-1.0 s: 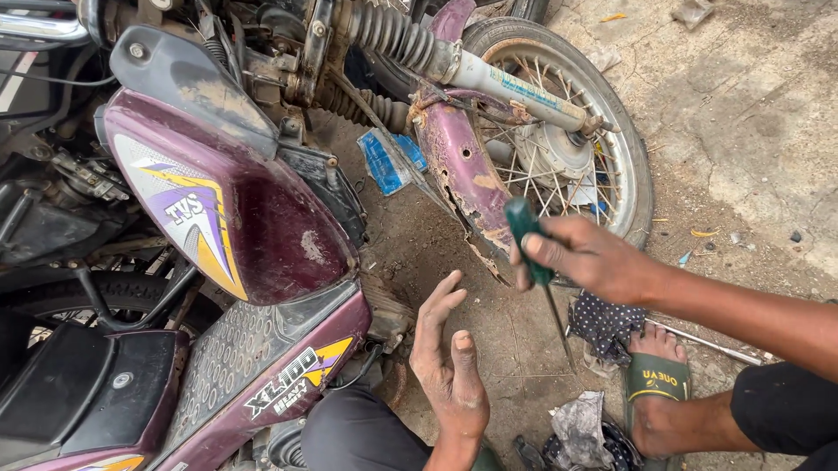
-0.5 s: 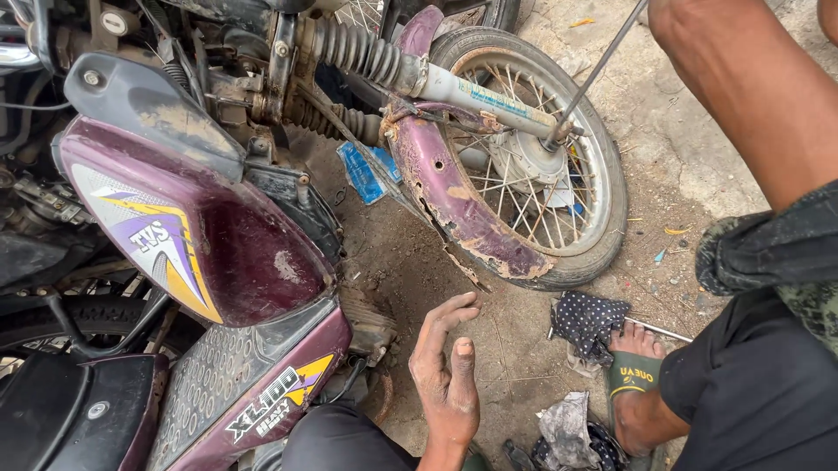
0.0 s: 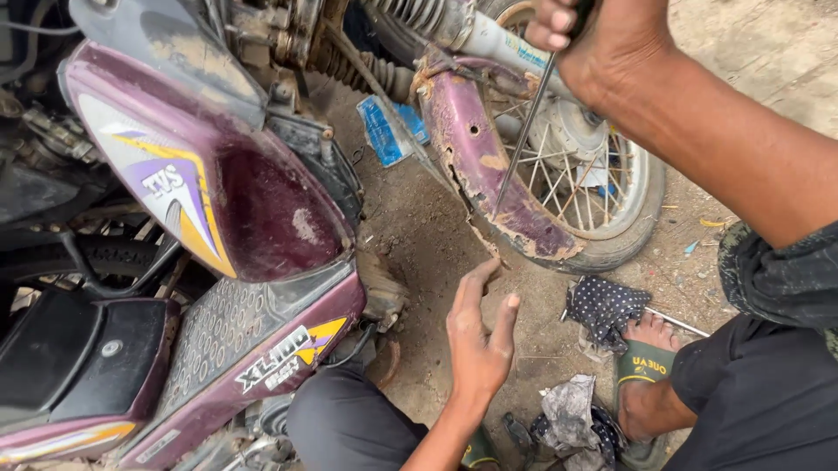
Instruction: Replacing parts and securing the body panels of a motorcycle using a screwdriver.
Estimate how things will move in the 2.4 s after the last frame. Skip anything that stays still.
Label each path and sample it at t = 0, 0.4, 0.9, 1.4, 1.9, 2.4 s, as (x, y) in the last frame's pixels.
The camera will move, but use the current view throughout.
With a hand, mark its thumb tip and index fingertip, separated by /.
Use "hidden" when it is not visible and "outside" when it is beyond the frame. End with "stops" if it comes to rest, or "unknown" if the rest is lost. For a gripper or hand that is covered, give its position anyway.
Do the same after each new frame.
green-handled screwdriver: (547, 72) (387, 248) (371, 267) (419, 336) (460, 311) (508, 311)
left hand: (511, 289)/(494, 262) (485, 341)/(477, 321) (461, 361)/(450, 347) (484, 340)/(493, 352) (518, 336)/(517, 344) (511, 318)/(519, 327)
right hand: outside (334, 227)/(367, 243) (316, 281)/(357, 290) (360, 350)/(398, 356) (400, 317)/(436, 328) (435, 321)/(471, 331)

